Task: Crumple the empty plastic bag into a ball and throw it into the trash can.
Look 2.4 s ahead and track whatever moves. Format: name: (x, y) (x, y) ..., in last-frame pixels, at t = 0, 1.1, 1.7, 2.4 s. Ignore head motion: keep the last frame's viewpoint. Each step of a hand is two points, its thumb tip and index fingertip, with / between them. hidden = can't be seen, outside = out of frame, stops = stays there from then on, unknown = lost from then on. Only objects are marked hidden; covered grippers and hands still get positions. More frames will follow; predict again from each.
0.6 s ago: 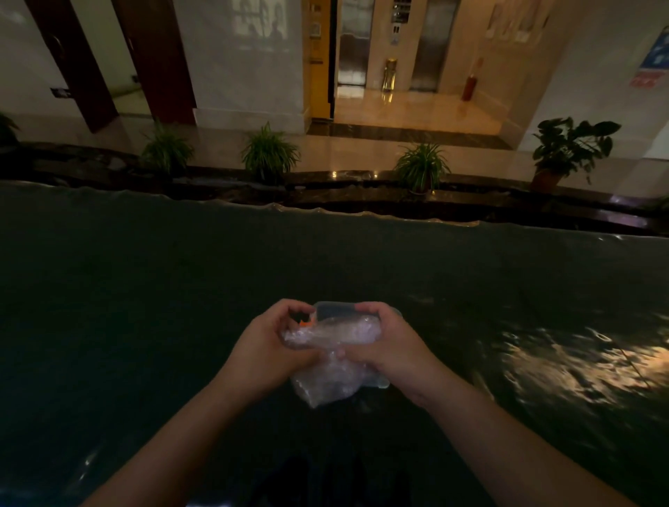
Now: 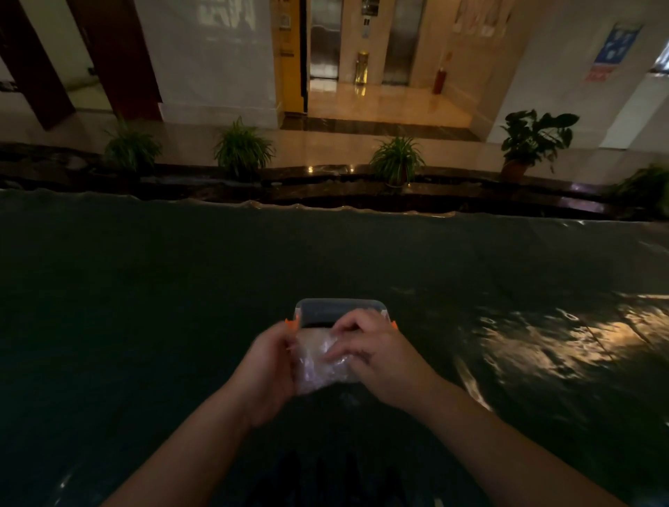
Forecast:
clear plastic bag: (320, 359) outside outside hidden
left hand: (312, 333)/(325, 329) outside outside outside
right hand: (341, 359)/(322, 359) outside outside outside

